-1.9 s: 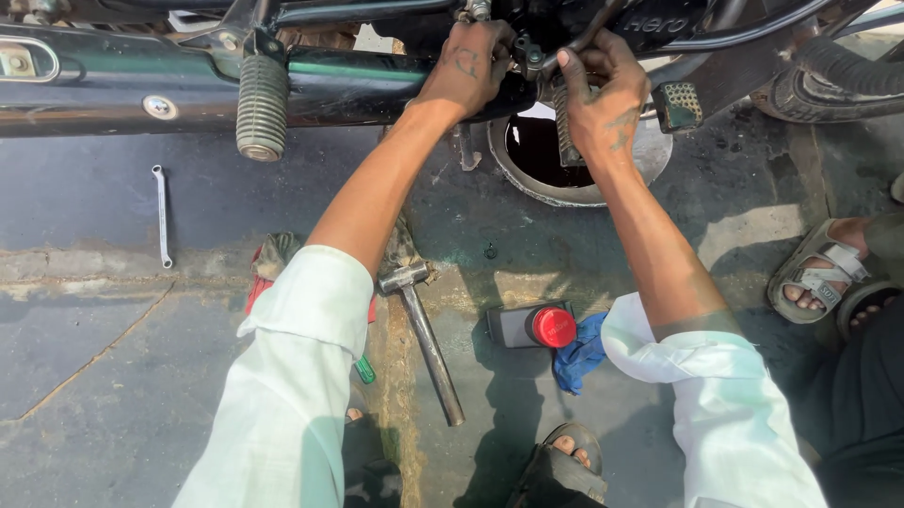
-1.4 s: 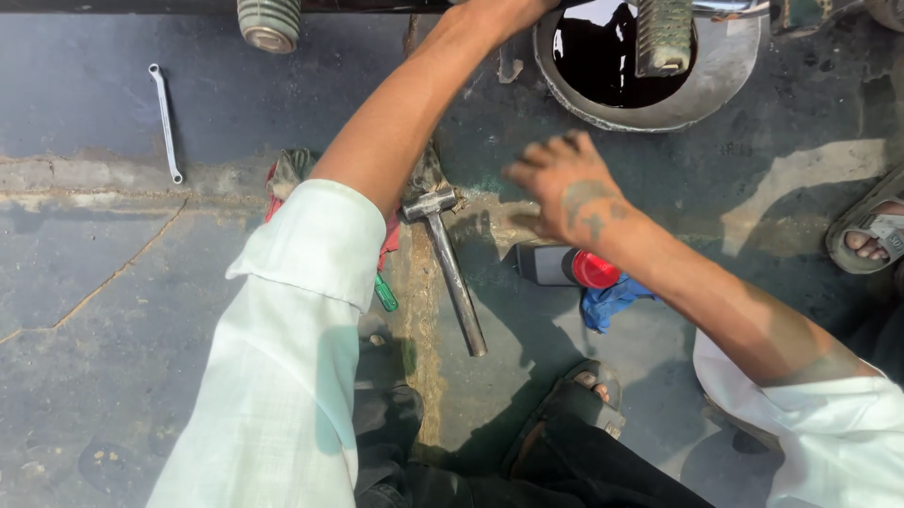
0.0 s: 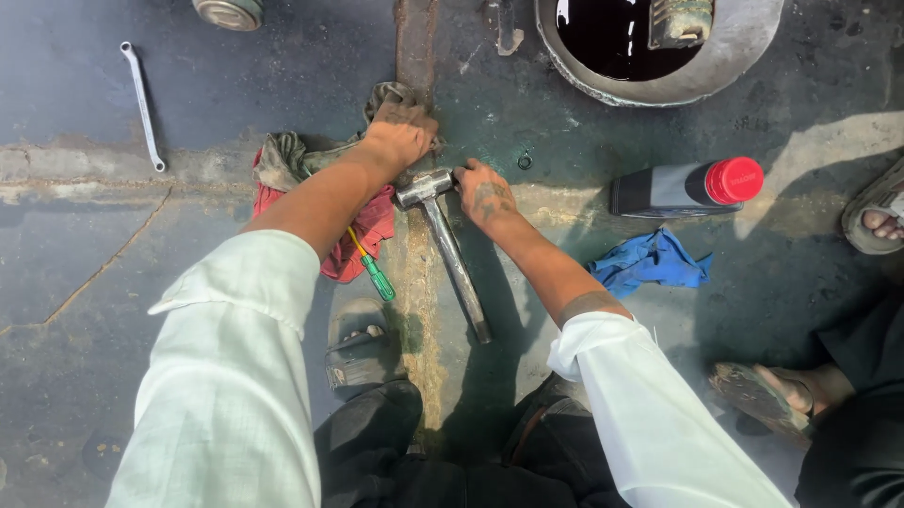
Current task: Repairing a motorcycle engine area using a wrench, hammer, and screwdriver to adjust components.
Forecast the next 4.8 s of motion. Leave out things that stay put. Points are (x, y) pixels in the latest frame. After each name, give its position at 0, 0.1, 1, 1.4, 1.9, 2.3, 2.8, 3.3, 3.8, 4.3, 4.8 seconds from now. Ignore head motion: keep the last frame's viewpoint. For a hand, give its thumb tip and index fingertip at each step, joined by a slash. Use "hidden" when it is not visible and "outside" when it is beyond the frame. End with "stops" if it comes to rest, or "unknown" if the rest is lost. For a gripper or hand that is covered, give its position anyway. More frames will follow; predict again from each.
dirty grey rag: (353, 138) (357, 132) (393, 163) (440, 131) stops
small metal bolt: (458, 172) (464, 172) (516, 130) hidden hidden hidden hidden hidden hidden hidden hidden
left hand: (425, 132)/(423, 131) (434, 131)/(437, 125) (442, 164)/(449, 151) outside outside outside outside outside outside outside outside
right hand: (464, 186)/(459, 177) (465, 177)/(466, 171) (524, 136)/(528, 117) outside outside outside outside outside outside outside outside

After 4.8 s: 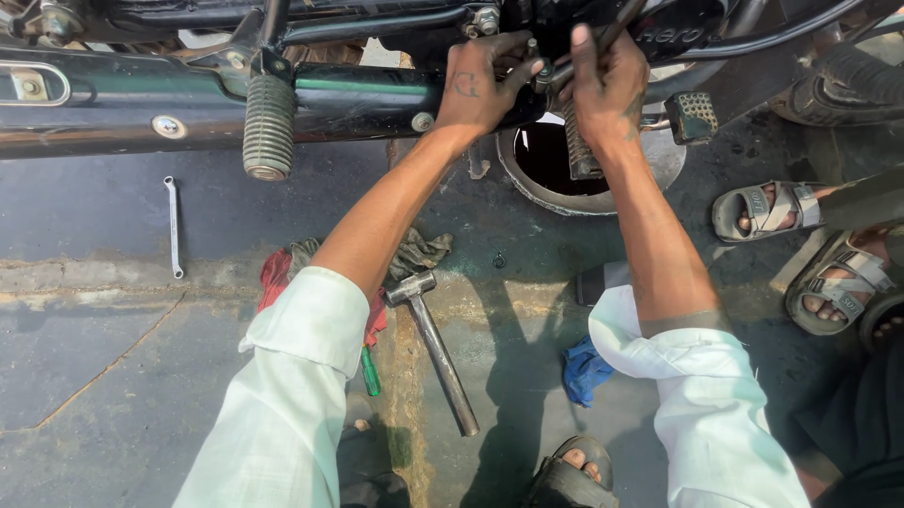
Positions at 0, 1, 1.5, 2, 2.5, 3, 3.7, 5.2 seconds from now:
kick-start lever with ribbed pedal: (624, 17) (613, 26) (617, 18) (541, 33) (580, 31) (585, 3) (577, 24) (595, 31)
right hand: (573, 34)/(576, 51) (535, 85)/(574, 70) (565, 51)/(569, 57) (515, 43)/(540, 7) outside/(553, 25) outside/(537, 17) (511, 61)/(535, 58) (578, 38)/(574, 30)

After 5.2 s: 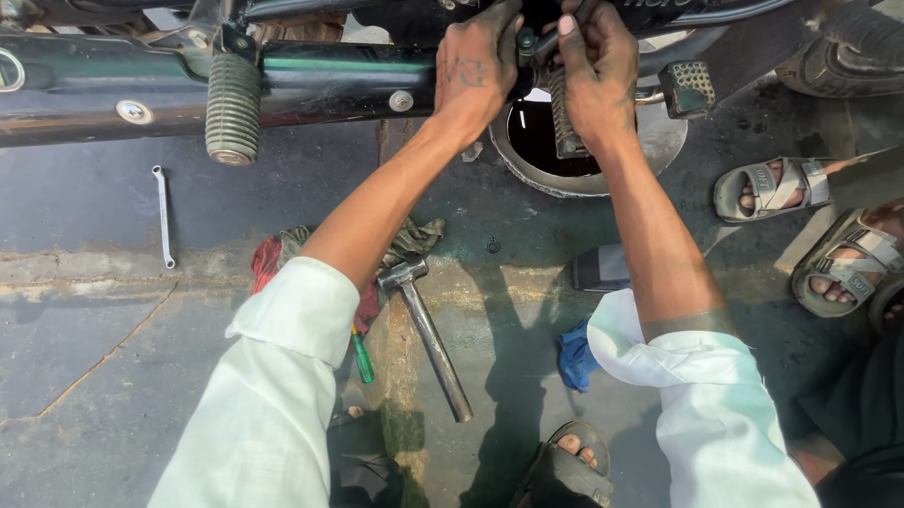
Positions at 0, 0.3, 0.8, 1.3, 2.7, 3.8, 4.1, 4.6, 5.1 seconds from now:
kick-start lever with ribbed pedal: (583, 11) (585, 12) (592, 2) outside (589, 1) outside stops
left hand: (519, 19)/(514, 5) (524, 19)/(509, 14) (525, 13)/outside (526, 19)/outside (525, 19)/outside (530, 22)/(505, 18) (525, 25)/(509, 18) stops
right hand: (565, 20)/(561, 10) (559, 24)/(560, 13) (546, 32)/(561, 13) (543, 38)/(562, 13) (535, 42)/(566, 7) stops

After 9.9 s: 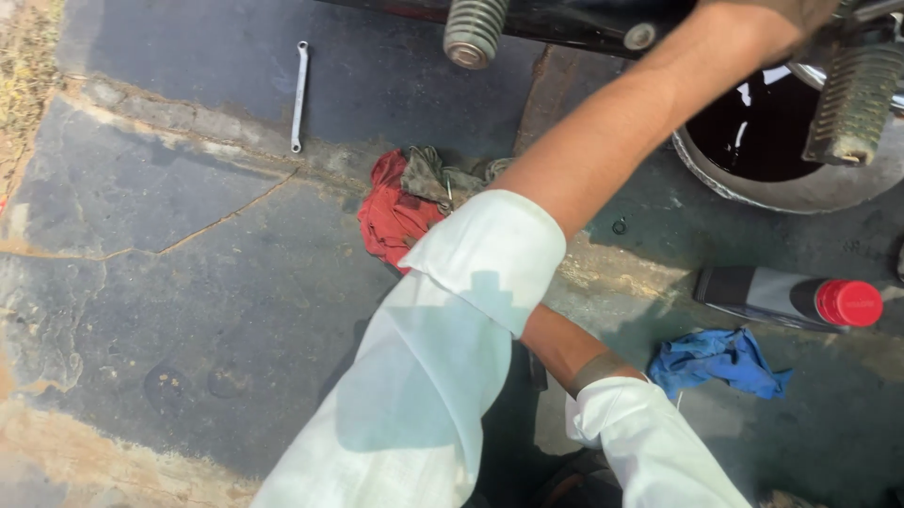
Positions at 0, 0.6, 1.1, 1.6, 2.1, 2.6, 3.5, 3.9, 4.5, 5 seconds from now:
silver ring wrench: (299, 97) (299, 97) (378, 139) (771, 193) outside outside (882, 55) (757, 59) (783, 61) outside
red rag: (394, 217) (386, 334) (470, 335) stops
right hand: (454, 292)/(442, 275) (461, 347)/(451, 327) (492, 304)/(481, 287) (807, 206)/(728, 202) outside outside outside (707, 84)/(710, 89) (768, 87)/(758, 90) outside

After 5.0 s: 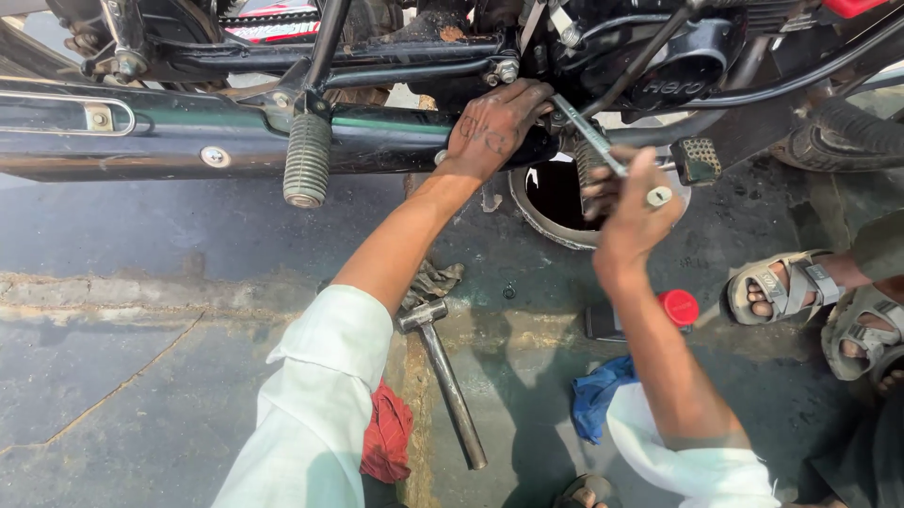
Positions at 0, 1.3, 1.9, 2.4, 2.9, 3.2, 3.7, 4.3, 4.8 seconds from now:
silver ring wrench: (603, 148) (546, 166) (544, 163) (537, 163) (549, 164) (607, 145) (574, 154) (587, 143) (550, 152)
right hand: (640, 153)/(608, 155) (524, 203)/(526, 200) (520, 215)/(527, 215) (500, 208)/(518, 209) (551, 195)/(550, 203) (651, 159)/(626, 165) (587, 186)/(576, 186) (601, 163)/(595, 164) (538, 185)/(538, 186)

